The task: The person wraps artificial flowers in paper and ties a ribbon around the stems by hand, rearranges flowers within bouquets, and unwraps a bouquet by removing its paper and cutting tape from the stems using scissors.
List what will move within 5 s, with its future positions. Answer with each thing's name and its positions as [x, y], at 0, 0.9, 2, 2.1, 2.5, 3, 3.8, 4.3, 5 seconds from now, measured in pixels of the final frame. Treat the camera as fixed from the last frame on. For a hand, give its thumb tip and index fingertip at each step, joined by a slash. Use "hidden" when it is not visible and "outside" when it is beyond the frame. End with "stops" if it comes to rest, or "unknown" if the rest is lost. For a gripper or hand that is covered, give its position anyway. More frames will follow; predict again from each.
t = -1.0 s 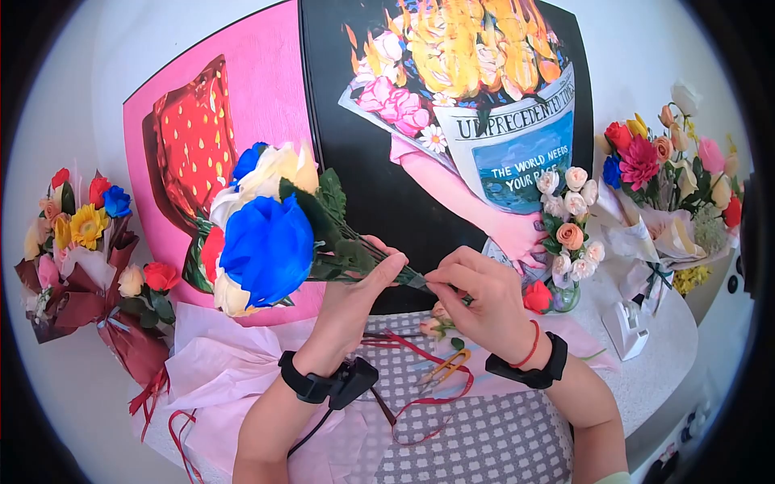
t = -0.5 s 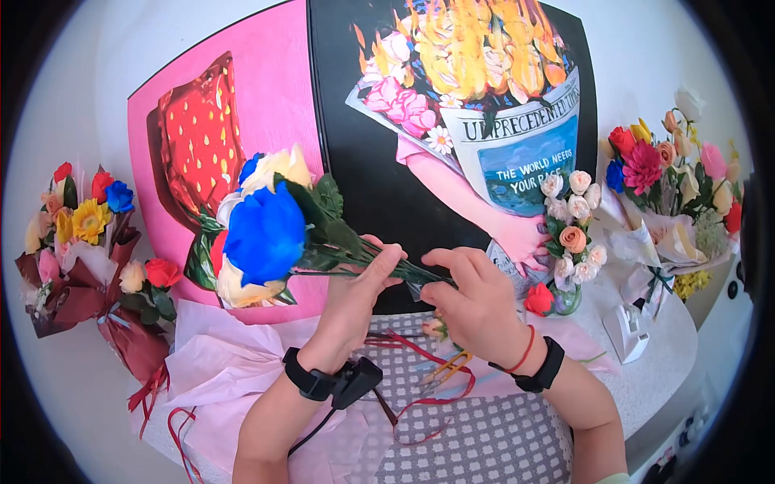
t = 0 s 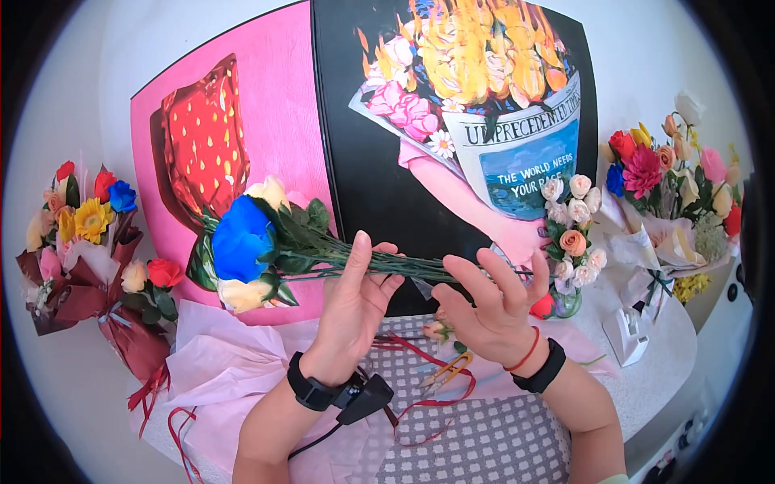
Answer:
bunch of blue and cream artificial roses: [303, 252] [316, 262] [323, 260] [320, 258] [318, 253] [320, 251] [325, 247] [356, 245] [384, 254]
left hand: [357, 237]/[375, 245] [329, 233]/[354, 250] [392, 262]/[386, 250] [391, 262]/[384, 250] [385, 258]/[381, 245] [384, 259]/[380, 242] [386, 260]/[384, 244] [425, 280]/[419, 268] [436, 287]/[431, 290]
right hand: [447, 295]/[447, 298] [458, 300]/[456, 303] [610, 323]/[614, 316] [612, 326]/[615, 319] [605, 332]/[606, 327] [616, 333]/[616, 327] [598, 338]/[592, 320] [537, 338]/[536, 304] [469, 357]/[455, 348]

